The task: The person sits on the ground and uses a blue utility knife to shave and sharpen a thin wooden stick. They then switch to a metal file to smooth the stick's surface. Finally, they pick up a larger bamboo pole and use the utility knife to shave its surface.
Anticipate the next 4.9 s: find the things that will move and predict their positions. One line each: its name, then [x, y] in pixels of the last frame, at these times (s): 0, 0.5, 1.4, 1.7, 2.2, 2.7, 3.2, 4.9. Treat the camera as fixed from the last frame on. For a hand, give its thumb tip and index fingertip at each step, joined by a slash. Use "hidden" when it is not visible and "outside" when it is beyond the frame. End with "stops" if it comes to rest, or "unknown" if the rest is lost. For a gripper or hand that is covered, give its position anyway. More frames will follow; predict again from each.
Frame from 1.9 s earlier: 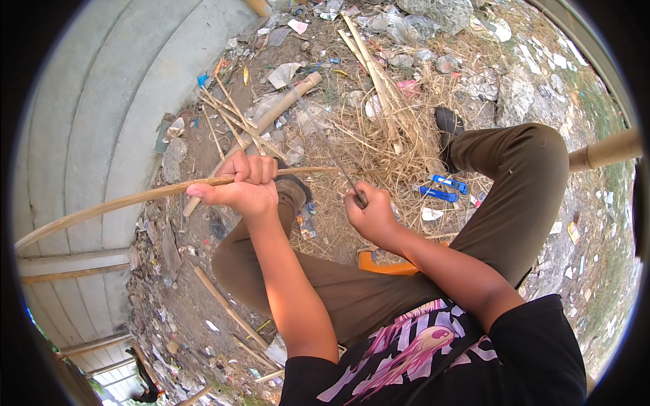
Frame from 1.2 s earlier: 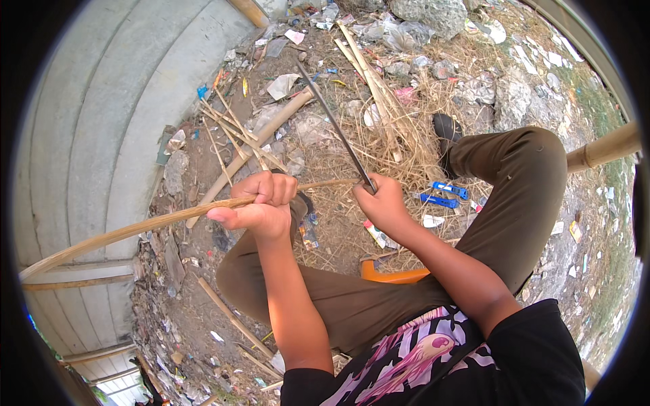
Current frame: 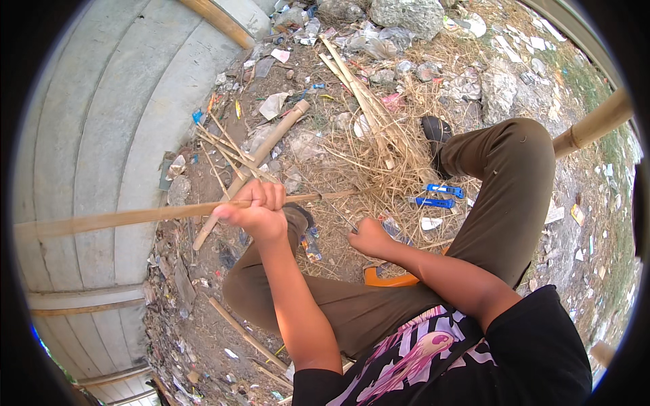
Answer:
long thin bamboo strip: [208, 209] [189, 211] [186, 190] [199, 182] [192, 185] [183, 201] [191, 192] [188, 194]
long dark metal knife: [337, 213] [338, 200] [332, 150] [337, 200] [334, 191] [336, 201] [301, 181] [360, 205]
left hand: [199, 223]/[249, 209] [188, 218]/[235, 206] [200, 195]/[231, 190] [212, 193]/[246, 198] [206, 184]/[242, 195] [190, 203]/[226, 209] [194, 191]/[232, 200] [197, 172]/[228, 200]
right hand: [350, 236]/[361, 239] [356, 229]/[366, 233] [350, 190]/[359, 204] [353, 228]/[361, 233] [352, 226]/[363, 233] [347, 223]/[358, 225] [346, 222]/[355, 222] [372, 221]/[385, 231]

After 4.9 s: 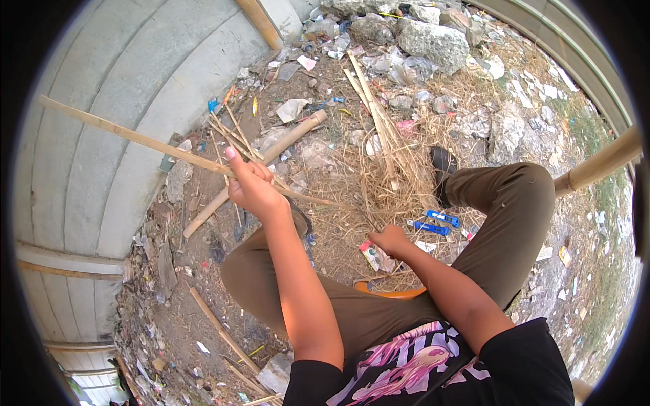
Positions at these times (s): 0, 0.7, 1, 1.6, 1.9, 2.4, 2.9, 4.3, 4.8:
long thin bamboo strip: [211, 165] [217, 179] [223, 188] [229, 186] [214, 204] [207, 185] [221, 162] [210, 177] [230, 180]
long dark metal knife: [364, 217] [381, 136] [350, 175] [355, 142] [340, 170] [340, 156] [349, 216] [343, 196] [331, 204]
left hand: [227, 147]/[250, 182] [240, 161]/[272, 188] [240, 165]/[273, 192] [238, 180]/[268, 187] [219, 196]/[251, 203] [220, 175]/[248, 187] [230, 163]/[253, 174] [296, 153]/[287, 191] [286, 156]/[280, 192]
right hand: [373, 235]/[383, 247] [356, 212]/[359, 217] [356, 215]/[362, 221] [344, 213]/[346, 223] [346, 216]/[350, 226] [346, 217]/[353, 227] [349, 238]/[356, 241] [349, 231]/[357, 237] [340, 235]/[348, 241]

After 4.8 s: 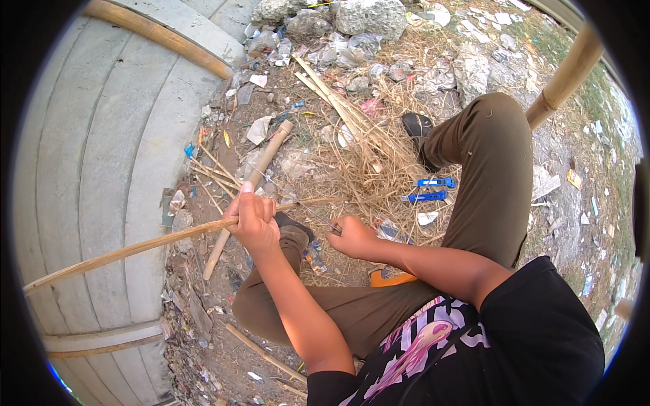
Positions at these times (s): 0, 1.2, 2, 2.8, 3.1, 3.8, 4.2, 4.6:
long thin bamboo strip: [203, 228] [176, 388] [112, 310] [225, 224] [227, 222] [231, 222] [232, 215] [245, 245]
long dark metal knife: [315, 211] [352, 231] [375, 234] [377, 236] [380, 237] [386, 237] [389, 238] [375, 220]
left hand: [244, 189]/[250, 223] outside/[170, 404] [112, 306]/[120, 290] [264, 286]/[245, 289] [258, 294]/[237, 294] [249, 276]/[230, 273] [256, 274]/[249, 272] [249, 305]/[250, 304]
right hand: [333, 238]/[343, 240] [391, 240]/[394, 236] [410, 248]/[411, 242] [413, 253]/[416, 247] [416, 253]/[421, 248] [421, 253]/[424, 248] [422, 256]/[426, 250] [401, 224]/[408, 218]

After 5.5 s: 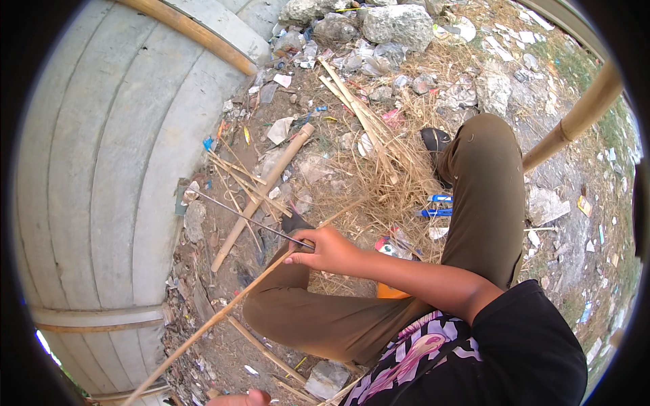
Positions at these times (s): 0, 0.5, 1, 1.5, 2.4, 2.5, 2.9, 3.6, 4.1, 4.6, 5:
long thin bamboo strip: [239, 297] [203, 313] [183, 253] [194, 239] [207, 252] [206, 244] [213, 255] [211, 265] [212, 279] [214, 273] [211, 282]
long dark metal knife: [259, 223] [261, 256] [375, 239] [388, 240] [345, 190] [363, 189] [358, 176] [378, 238] [357, 187] [355, 209] [357, 216]
left hand: [242, 393]/[218, 394] [170, 317]/[188, 294] [165, 225]/[178, 256] [168, 206]/[174, 236] [168, 228]/[178, 259] [169, 225]/[179, 255] [163, 241]/[179, 255] [160, 278]/[175, 264] [156, 288]/[168, 284] [155, 280]/[171, 276] [144, 297]/[162, 292]
right hand: [288, 265]/[296, 254] [294, 274]/[304, 259] [382, 249]/[387, 248] [396, 259]/[403, 255] [371, 231]/[380, 232] [373, 239]/[381, 239] [369, 228]/[377, 231] [391, 254]/[397, 257] [372, 229]/[378, 232] [378, 245]/[385, 242] [369, 236]/[376, 234]

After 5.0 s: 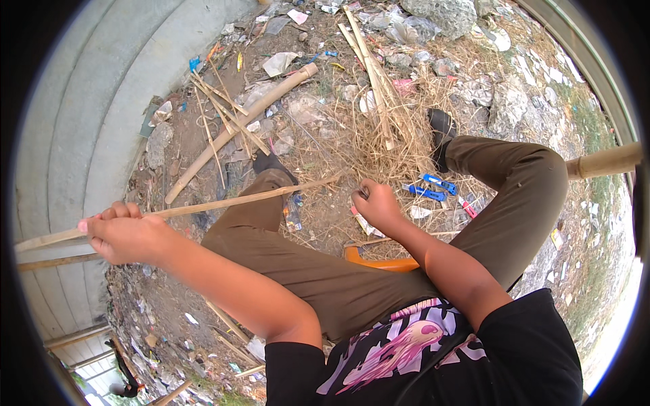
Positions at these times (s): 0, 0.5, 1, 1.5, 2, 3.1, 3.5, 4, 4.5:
long thin bamboo strip: [168, 213] [172, 195] [177, 196] [169, 192] [170, 193] [162, 202] [167, 197] [167, 204] [184, 267]
long dark metal knife: [347, 171] [334, 119] [353, 174] [356, 193] [359, 191] [353, 205] [358, 200] [353, 200] [344, 182]
left hand: [81, 226]/[104, 221] [99, 203]/[121, 196] [100, 202]/[125, 196] [100, 195]/[127, 190] [104, 187]/[129, 183] [104, 199]/[130, 191] [102, 198]/[131, 190] [102, 206]/[128, 202] [73, 335]/[92, 325]
right hand: [356, 195]/[363, 196] [353, 176]/[357, 181] [358, 205]/[362, 203] [367, 215]/[375, 213] [371, 212]/[378, 209] [358, 219]/[364, 217] [362, 222]/[369, 220] [362, 222]/[369, 219] [376, 210]/[381, 207]

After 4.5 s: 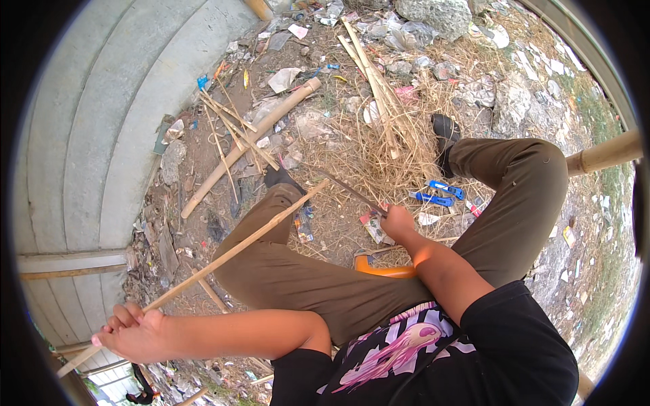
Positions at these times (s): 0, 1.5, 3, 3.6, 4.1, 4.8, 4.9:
long thin bamboo strip: [198, 276] [212, 289] [135, 318] [211, 331] [222, 217] [232, 124] [232, 124]
long dark metal knife: [352, 192] [367, 177] [387, 176] [391, 176] stops
left hand: [92, 334]/[111, 326] [114, 392]/[124, 387] [131, 334]/[134, 321] [222, 373]/[220, 352] [272, 294]/[265, 283] [271, 187]/[269, 160] [291, 190]/[288, 153]
right hand: [385, 219]/[389, 216] [375, 197]/[383, 198] [388, 195]/[392, 201] [393, 195]/[396, 206] [391, 200]/[398, 203] [399, 215]/[410, 212] [399, 216]/[412, 213]

